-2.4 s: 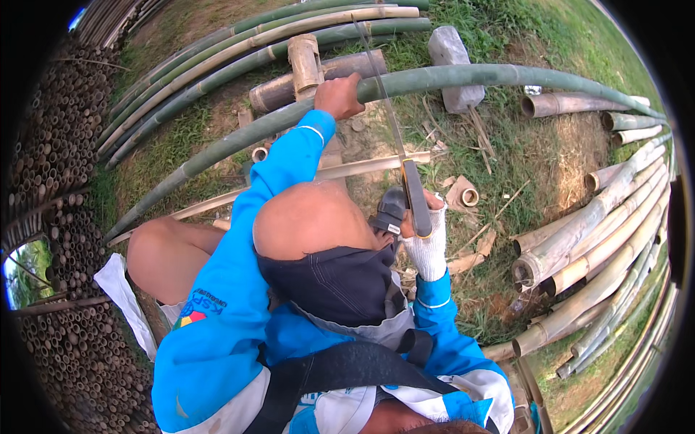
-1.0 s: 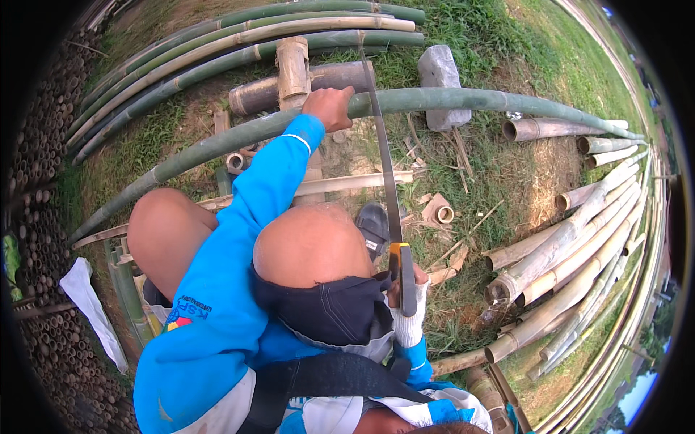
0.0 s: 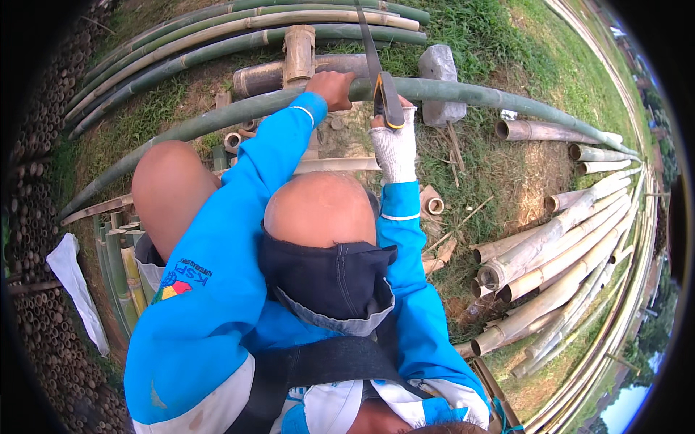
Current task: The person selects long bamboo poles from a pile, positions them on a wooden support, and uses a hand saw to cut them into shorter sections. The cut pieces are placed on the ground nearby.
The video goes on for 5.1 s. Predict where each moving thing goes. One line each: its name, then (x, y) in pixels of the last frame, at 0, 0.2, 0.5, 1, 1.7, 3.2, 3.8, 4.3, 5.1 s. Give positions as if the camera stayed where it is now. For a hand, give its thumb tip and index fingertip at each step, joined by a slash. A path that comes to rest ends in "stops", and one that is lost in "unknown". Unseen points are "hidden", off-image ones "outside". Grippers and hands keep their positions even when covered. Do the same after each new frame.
hand saw with black and yellow handle: (378, 76) (382, 167) (377, 139) (387, 226) (383, 210) (372, 90) (372, 106) (388, 193) (381, 150)
long green bamboo pole: (505, 101) (490, 96) (490, 92) (485, 94) (476, 96) (492, 102) (489, 101) (479, 93) (468, 65)
shorter green bamboo section: (201, 125) (195, 133) (189, 132) (193, 133) (191, 143) (202, 132) (208, 132) (196, 131) (199, 108)
left hand: (339, 103)/(344, 80) (336, 107)/(341, 83) (339, 103)/(343, 79) (333, 105)/(337, 83) (335, 111)/(335, 92) (342, 107)/(344, 88) (342, 107)/(343, 89) (338, 105)/(341, 83) (336, 79)/(337, 57)
right hand: (372, 126)/(384, 101) (379, 222)/(393, 197) (380, 189)/(391, 167) (381, 267)/(391, 247) (381, 251)/(393, 230) (371, 150)/(384, 127) (371, 159)/(384, 134) (393, 246)/(403, 223) (382, 213)/(396, 183)

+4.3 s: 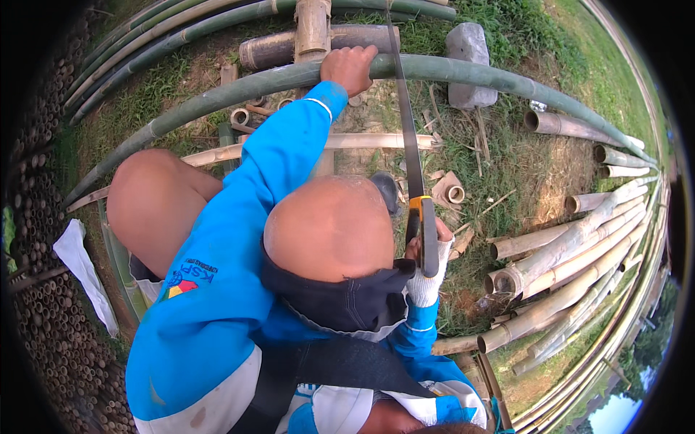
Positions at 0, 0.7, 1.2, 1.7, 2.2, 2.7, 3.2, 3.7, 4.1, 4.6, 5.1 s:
hand saw with black and yellow handle: (416, 184) (414, 137) (406, 40) (417, 114) (415, 185) (407, 98) (400, 38) (408, 71) (410, 188) (404, 122) (391, 38)
long green bamboo pole: (521, 87) (512, 55) (520, 56) (520, 56) (519, 53) (521, 52) (531, 57) (534, 60) (495, 46) (532, 56) (529, 53)
shorter green bamboo section: (206, 103) (209, 78) (217, 73) (213, 76) (206, 79) (205, 76) (202, 78) (213, 72) (200, 80) (203, 79) (196, 77)
left hand: (366, 79)/(370, 56) (365, 51)/(368, 28) (368, 48)/(368, 26) (363, 51)/(362, 27) (360, 49)/(359, 26) (363, 49)/(361, 26) (367, 46)/(369, 23) (371, 50)/(368, 24) (361, 50)/(353, 25) (359, 47)/(354, 25) (366, 46)/(365, 23)
right hand: (415, 241)/(430, 219) (408, 207)/(428, 177) (403, 101)/(421, 70) (415, 174)/(431, 146) (405, 234)/(420, 209) (406, 160)/(423, 132) (407, 102)/(422, 74) (403, 135)/(422, 106) (406, 237)/(424, 206) (395, 180)/(413, 149) (391, 104)/(409, 77)

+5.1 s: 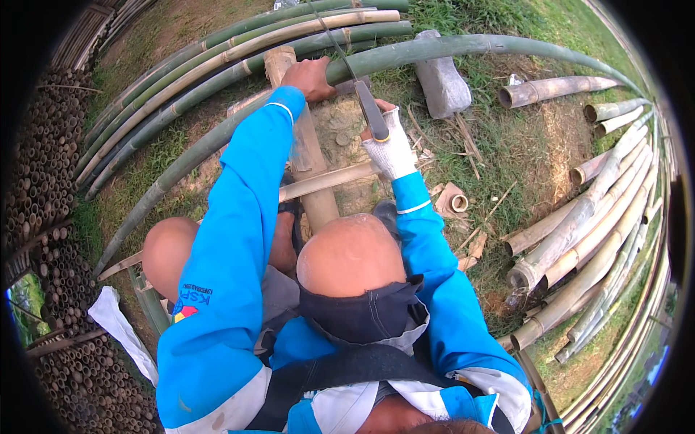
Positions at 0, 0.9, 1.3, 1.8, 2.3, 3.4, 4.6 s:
hand saw with black and yellow handle: (354, 78) (375, 120) (382, 138) (384, 139) (392, 167) (403, 202) (402, 187)
long green bamboo pole: (489, 43) (490, 64) (491, 75) (504, 97) (511, 109) (514, 120) (513, 115)
shorter green bamboo section: (195, 154) (216, 159) (212, 172) (222, 186) (232, 194) (223, 210) (231, 203)
left hand: (338, 89)/(331, 67) (341, 106)/(335, 85) (354, 121)/(350, 97) (364, 143)/(360, 116) (368, 155)/(367, 133) (373, 173)/(371, 142) (379, 171)/(366, 138)
right hand: (373, 142)/(382, 111) (384, 170)/(391, 139) (388, 188)/(395, 162) (390, 204)/(399, 169) (395, 231)/(408, 200) (418, 263)/(429, 237) (411, 249)/(422, 221)

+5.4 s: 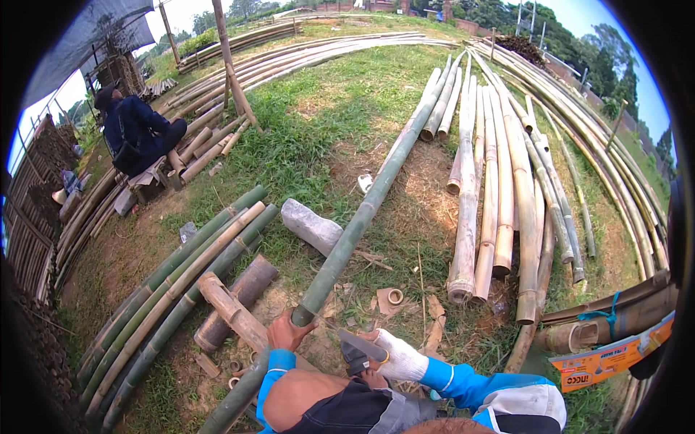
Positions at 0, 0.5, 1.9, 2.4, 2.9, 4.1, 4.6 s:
hand saw with black and yellow handle: (339, 333) (326, 328) (288, 306) (289, 304) (297, 315) (303, 322) (363, 295)
long green bamboo pole: (375, 195) (381, 181) (337, 232) (334, 234) (335, 234) (341, 235) (349, 222)
shorter green bamboo section: (233, 404) (237, 404) (212, 399) (211, 398) (213, 396) (218, 400) (230, 384)
left hand: (315, 326)/(293, 314) (305, 324)/(285, 313) (293, 314)/(278, 299) (292, 314)/(278, 299) (292, 314)/(279, 299) (295, 313)/(277, 301) (311, 305)/(291, 280)
right hand: (369, 364)/(357, 339) (353, 358)/(343, 332) (325, 338)/(315, 313) (325, 330)/(314, 306) (335, 345)/(322, 319) (342, 352)/(332, 326) (394, 332)/(396, 306)

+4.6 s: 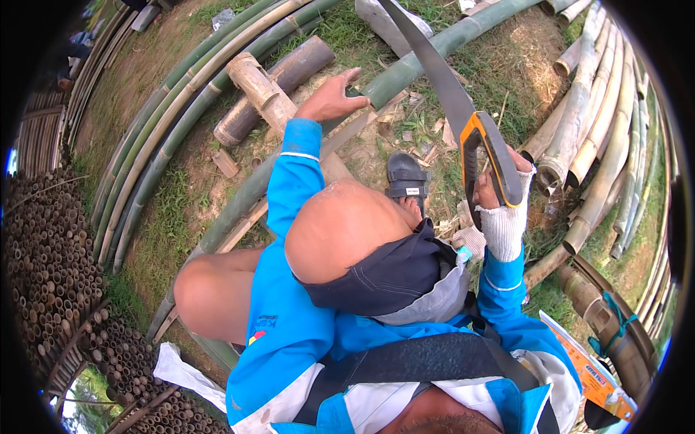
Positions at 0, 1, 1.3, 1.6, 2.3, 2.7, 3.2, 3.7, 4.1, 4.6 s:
hand saw with black and yellow handle: (462, 114) (487, 107) (468, 91) (464, 97) (469, 83) (454, 75) (459, 81) (448, 81) (451, 91) (506, 114)
long green bamboo pole: (478, 24) outside (502, 6) (503, 13) (506, 9) (501, 8) (505, 9) (499, 11) (499, 20) (505, 15)
left hand: (378, 102)/(358, 68) (365, 35)/(359, 21) (376, 66)/(376, 53) (386, 78)/(380, 56) (419, 83)/(391, 60) (417, 83)/(388, 58) (415, 84)/(391, 59) (414, 87)/(390, 61) (414, 88)/(389, 64) (404, 61)/(394, 58)
right hand: (481, 176)/(493, 147) (503, 184)/(520, 155) (491, 156)/(506, 126) (487, 156)/(502, 126) (497, 133)/(513, 104) (481, 125)/(491, 95) (486, 133)/(493, 97) (472, 140)/(481, 106) (463, 143)/(474, 105) (499, 170)/(526, 148)

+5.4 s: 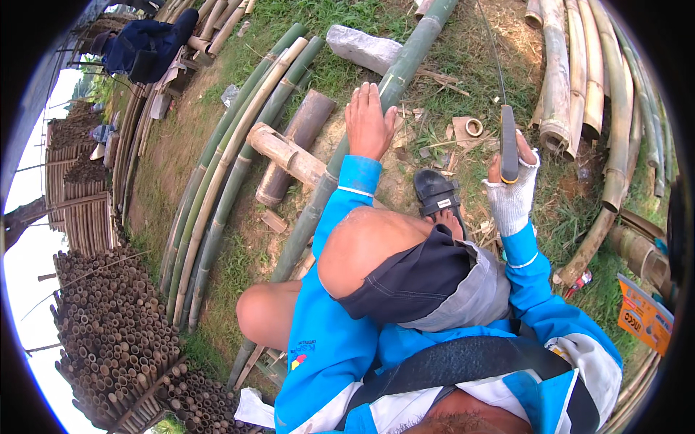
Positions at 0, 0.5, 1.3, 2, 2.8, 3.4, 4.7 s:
hand saw with black and yellow handle: (505, 103) (494, 139) (474, 135) stops
long green bamboo pole: (432, 22) (432, 22) (432, 22) (432, 22) (432, 22) (432, 22) (337, 1)
shorter green bamboo section: (295, 244) (295, 244) (251, 296) (227, 272) (198, 162) (219, 122) (218, 110)
left hand: (394, 109)/(374, 82) (289, 182)/(278, 157) (269, 309)/(279, 319) (236, 280)/(244, 274) (182, 205)/(185, 213) (211, 148)/(201, 140) (248, 221)/(278, 216)
right hand: (497, 160)/(515, 133) (471, 191)/(469, 168) (360, 139)/(331, 138) (389, 49)/(361, 40) (314, 24)/(290, 18) (323, 17)/(303, 3) (410, 1)/(385, 13)

